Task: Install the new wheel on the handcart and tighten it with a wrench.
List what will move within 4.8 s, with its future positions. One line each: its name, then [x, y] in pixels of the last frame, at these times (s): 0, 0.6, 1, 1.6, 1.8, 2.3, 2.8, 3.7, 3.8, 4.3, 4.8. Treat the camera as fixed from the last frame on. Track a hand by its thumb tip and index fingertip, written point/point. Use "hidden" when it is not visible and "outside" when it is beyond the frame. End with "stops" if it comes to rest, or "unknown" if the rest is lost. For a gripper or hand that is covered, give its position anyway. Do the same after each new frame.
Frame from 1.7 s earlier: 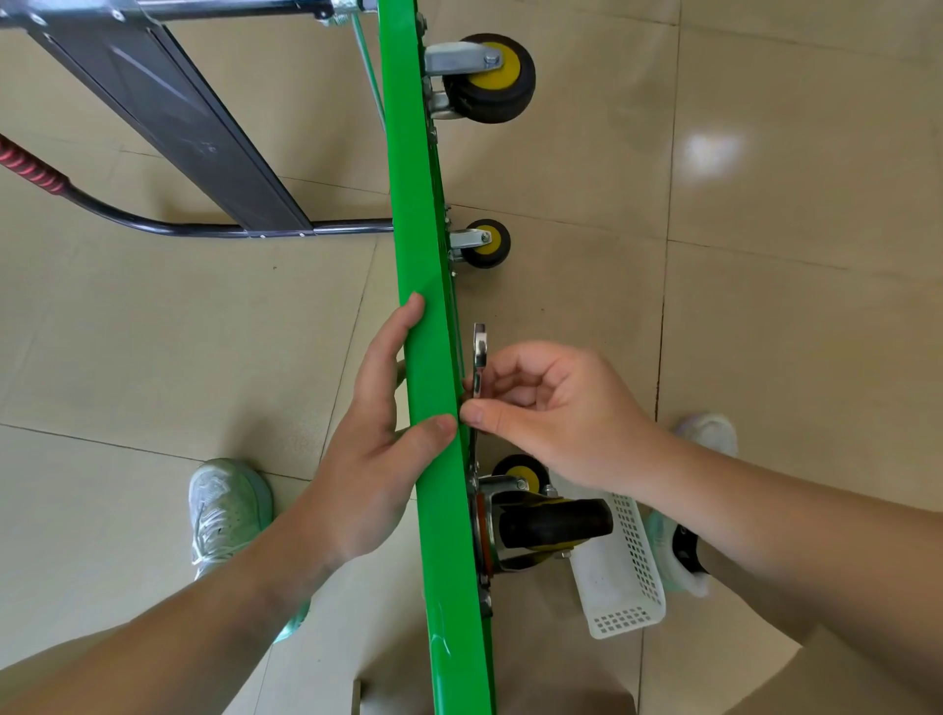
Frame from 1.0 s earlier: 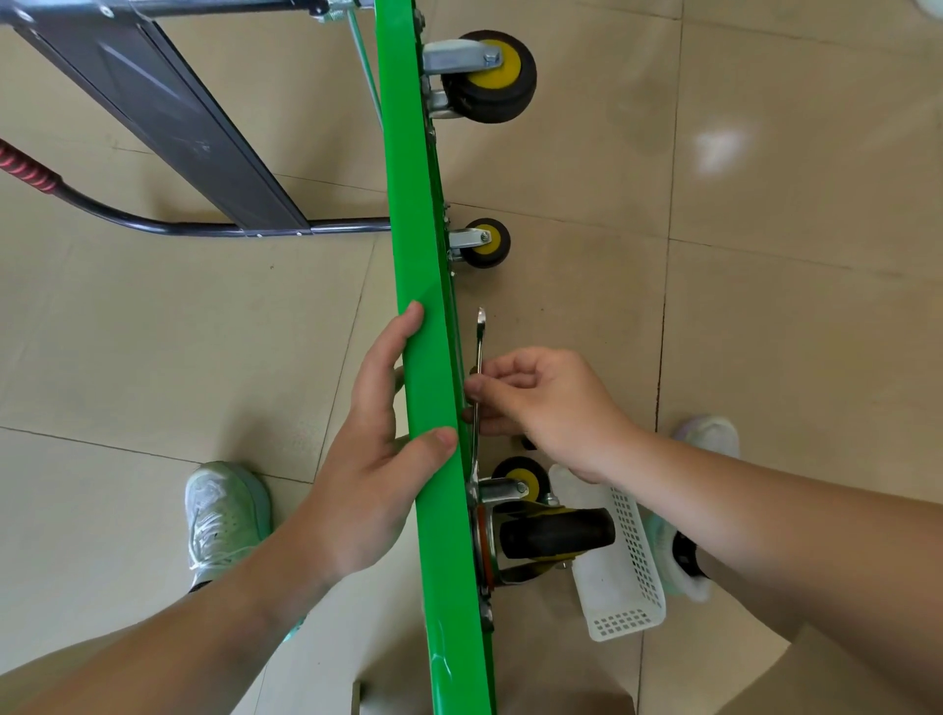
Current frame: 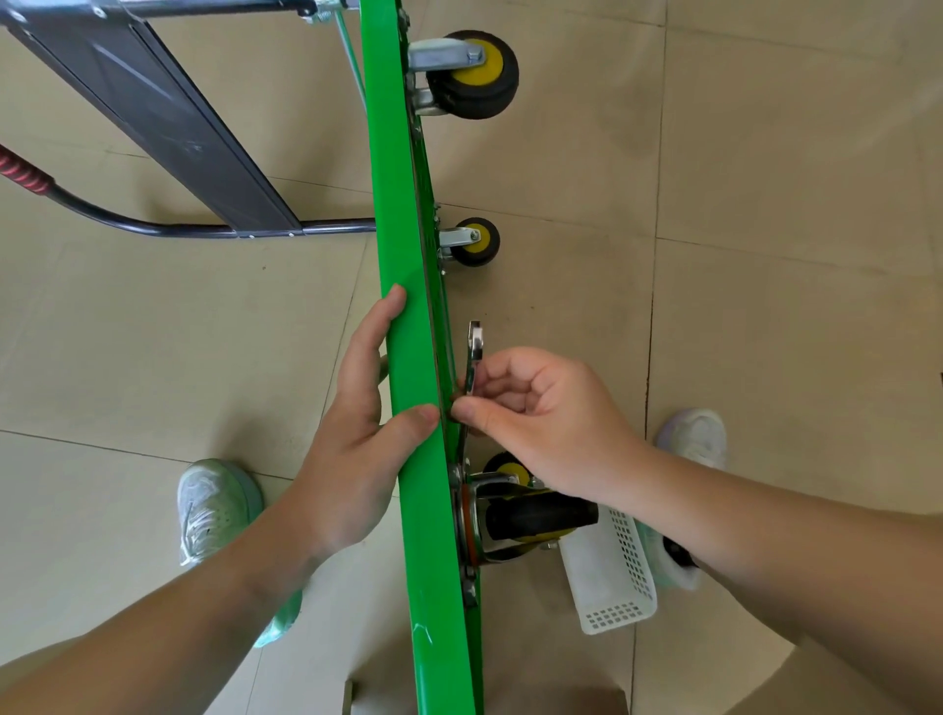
silver open-end wrench: [469, 395] [468, 391] [469, 363] [465, 379] [464, 386] [467, 379] [459, 376] [461, 402] [463, 390] [462, 378] [472, 377]
right hand: [455, 411]/[460, 386] [455, 366]/[456, 373] [458, 363]/[457, 348] [454, 372]/[455, 365] [452, 366]/[454, 370] [454, 392]/[455, 366] [449, 378]/[451, 365] [455, 425]/[453, 397] [455, 410]/[455, 384] [449, 360]/[452, 361] [459, 397]/[460, 368]

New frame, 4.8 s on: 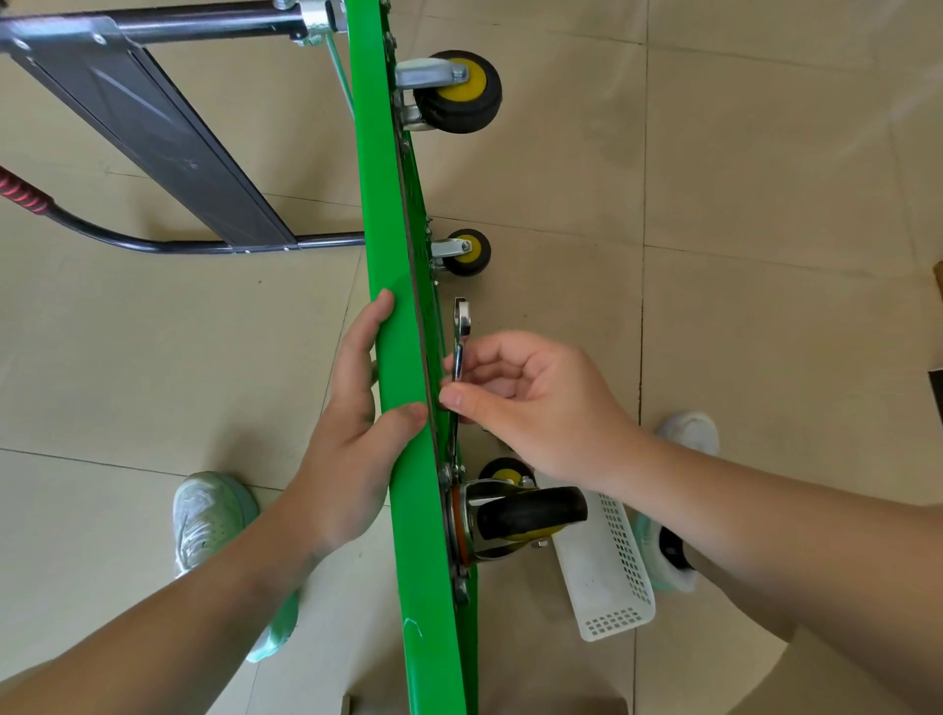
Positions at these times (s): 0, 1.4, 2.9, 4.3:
silver open-end wrench: [458, 377] [457, 356] [452, 380] [448, 416]
right hand: [446, 397]/[447, 369] [445, 358]/[445, 341] [444, 385]/[446, 364] [434, 431]/[437, 406]

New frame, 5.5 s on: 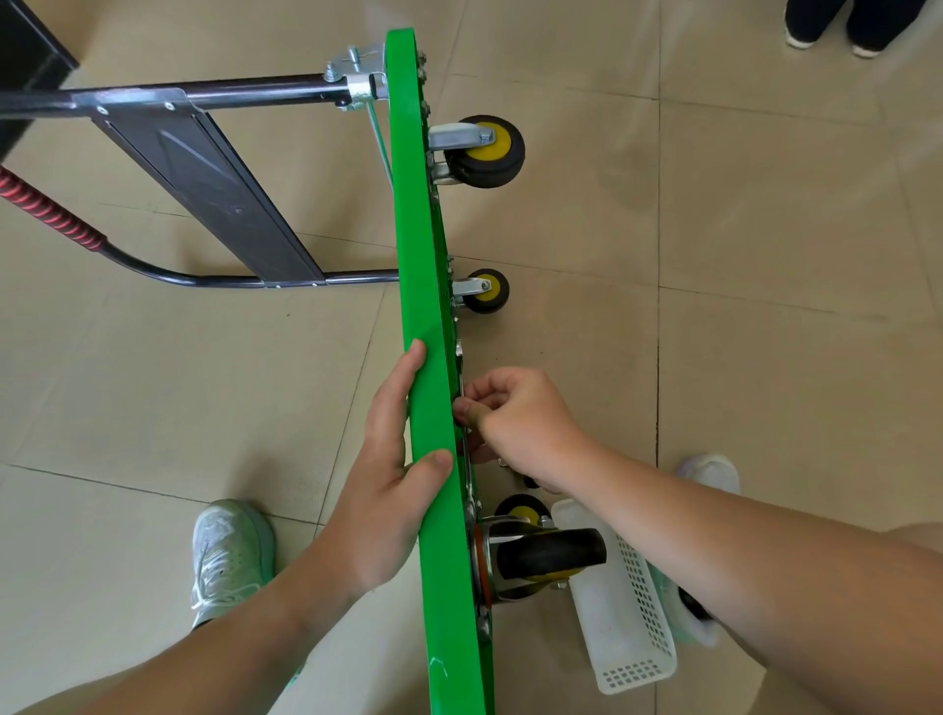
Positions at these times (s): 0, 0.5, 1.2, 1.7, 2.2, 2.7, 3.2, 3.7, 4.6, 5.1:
silver open-end wrench: [464, 423] [465, 422] [512, 415] [608, 556] [581, 576] [546, 633] [498, 619] [490, 504] outside outside
left hand: [447, 460]/[430, 345] [449, 461]/[427, 347] [442, 453]/[423, 344] [453, 502]/[412, 407] [455, 558]/[425, 465] [454, 561]/[432, 469] [462, 563]/[432, 469] [460, 602]/[435, 477] [445, 601]/[437, 508] [452, 644]/[443, 554]
right hand: [450, 403]/[455, 406] [454, 406]/[454, 407] [499, 388]/[497, 385] [603, 525]/[595, 513] [580, 538]/[581, 546] [506, 629]/[522, 606] [453, 654]/[476, 603] [462, 499]/[470, 477] outside outside

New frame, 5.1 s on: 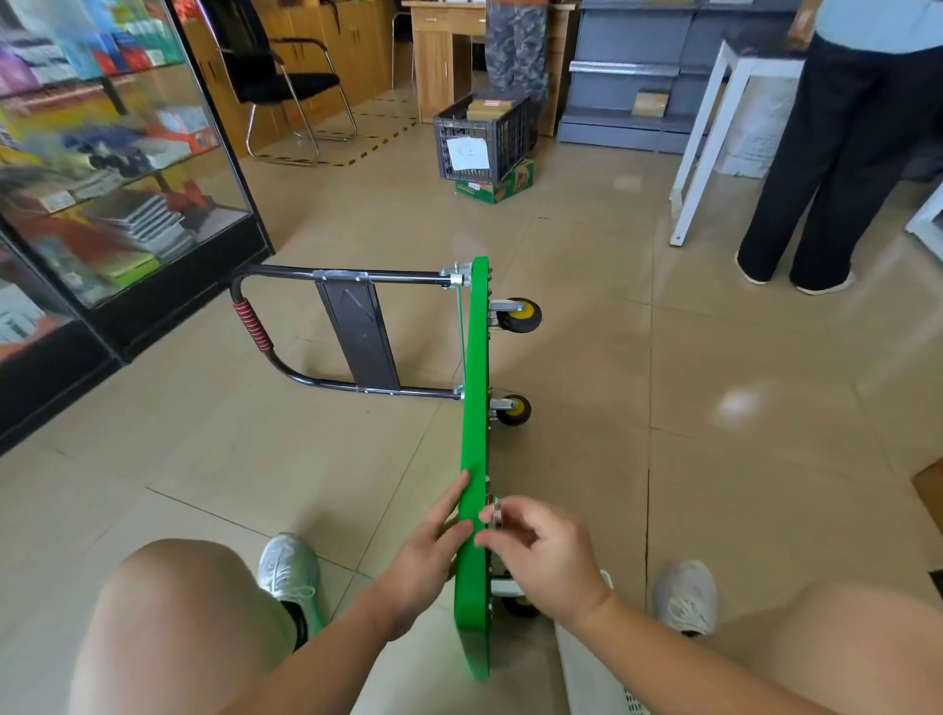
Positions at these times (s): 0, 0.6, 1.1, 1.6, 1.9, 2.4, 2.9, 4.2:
silver open-end wrench: [492, 523] [518, 556] [499, 595] [501, 596] [500, 606] [491, 529] [523, 511] [504, 475]
left hand: [470, 522]/[472, 474] [465, 519]/[471, 472] [465, 519]/[471, 472] [466, 519]/[471, 472] [466, 526]/[470, 477] [465, 551]/[469, 500] [464, 558]/[473, 505] [468, 563]/[472, 510]
right hand: [482, 531]/[485, 510] [505, 573]/[510, 550] [493, 588]/[492, 574] [496, 584]/[491, 567] [497, 588]/[493, 573] [476, 540]/[478, 515] [512, 528]/[518, 510] [489, 474]/[494, 464]

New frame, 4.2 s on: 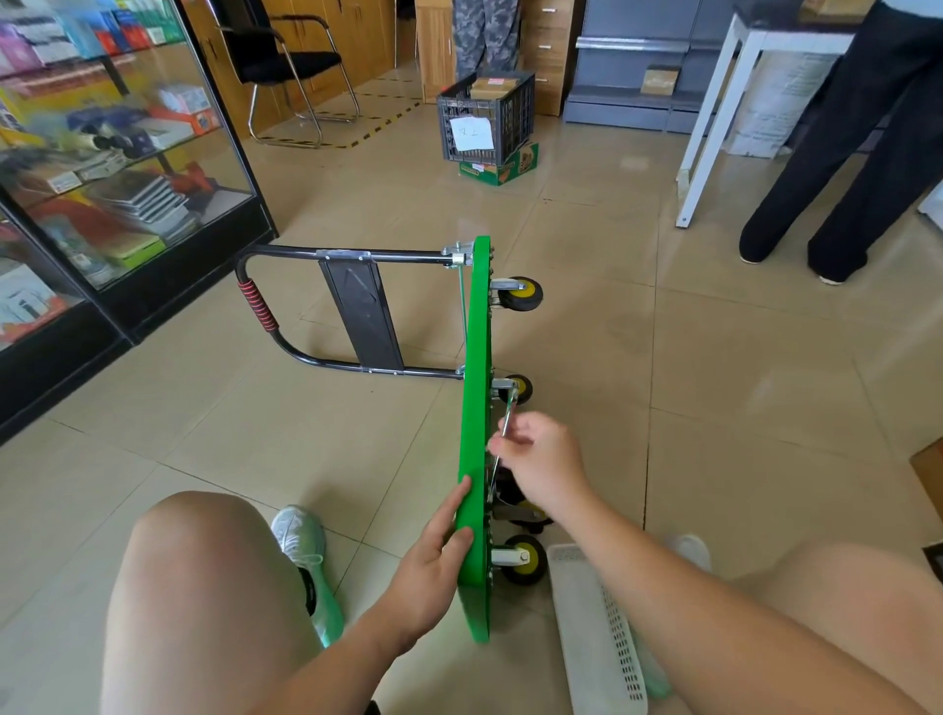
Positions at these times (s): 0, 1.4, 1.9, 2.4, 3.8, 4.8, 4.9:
silver open-end wrench: [502, 442] [492, 529] [515, 439] [514, 519] [502, 446] [499, 532] [499, 526]
right hand: [488, 442]/[493, 432] [491, 522]/[484, 512] [506, 439]/[511, 427] [501, 521]/[503, 504] [488, 463]/[490, 447] [502, 522]/[490, 511] [498, 520]/[488, 509]

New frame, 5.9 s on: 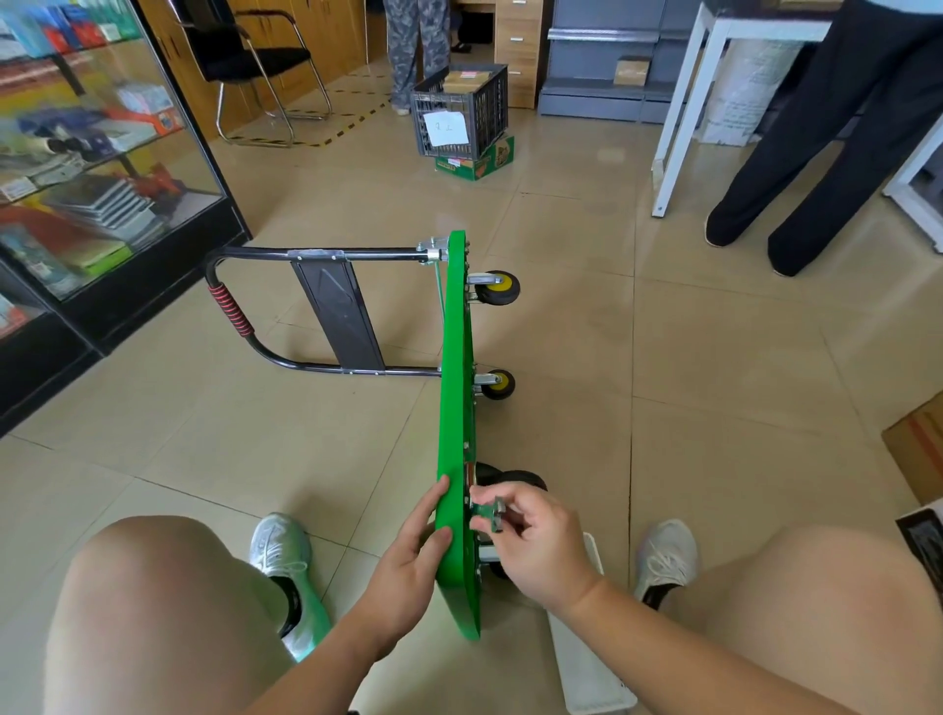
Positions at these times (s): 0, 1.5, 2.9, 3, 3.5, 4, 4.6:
silver open-end wrench: [489, 512] [480, 488] [485, 531] [482, 528] [475, 538] [465, 485] [490, 443]
right hand: [488, 511]/[480, 496] [472, 500]/[465, 483] [494, 522]/[477, 504] [493, 519]/[476, 504] [484, 526]/[469, 515] [459, 492]/[455, 476] [483, 460]/[484, 445]

